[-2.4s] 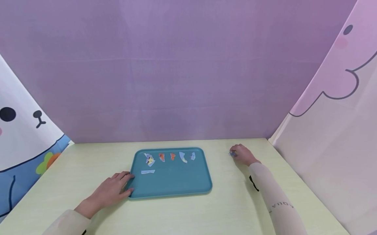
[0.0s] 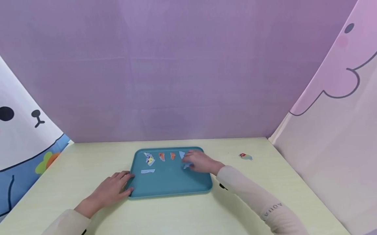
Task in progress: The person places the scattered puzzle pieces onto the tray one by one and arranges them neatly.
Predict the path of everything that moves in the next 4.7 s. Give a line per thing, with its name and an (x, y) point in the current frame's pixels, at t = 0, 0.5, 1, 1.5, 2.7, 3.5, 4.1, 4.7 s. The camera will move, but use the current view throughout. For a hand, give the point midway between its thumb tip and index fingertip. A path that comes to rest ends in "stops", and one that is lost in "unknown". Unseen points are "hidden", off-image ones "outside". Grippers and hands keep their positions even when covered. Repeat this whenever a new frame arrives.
light blue puzzle piece: (187, 166) (174, 167) (166, 168) (163, 169) stops
right hand: (184, 165) (171, 167) (162, 167) (159, 168) (158, 168) (174, 164) (192, 163) (210, 160)

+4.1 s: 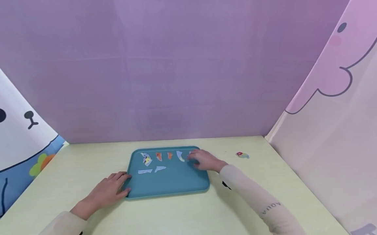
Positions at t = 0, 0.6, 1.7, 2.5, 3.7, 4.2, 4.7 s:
red and green puzzle piece: (243, 155) (243, 155) hidden (241, 153) (241, 154) (235, 153) (228, 155)
right hand: (189, 163) (207, 159) (234, 155) (238, 155) (238, 155) (232, 154) (224, 156)

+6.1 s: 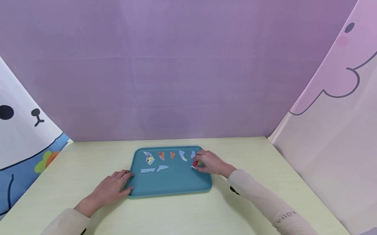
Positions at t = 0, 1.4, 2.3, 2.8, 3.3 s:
red and green puzzle piece: (196, 164) (177, 165) stops
right hand: (193, 166) (174, 167) (173, 168) (173, 169) (178, 165)

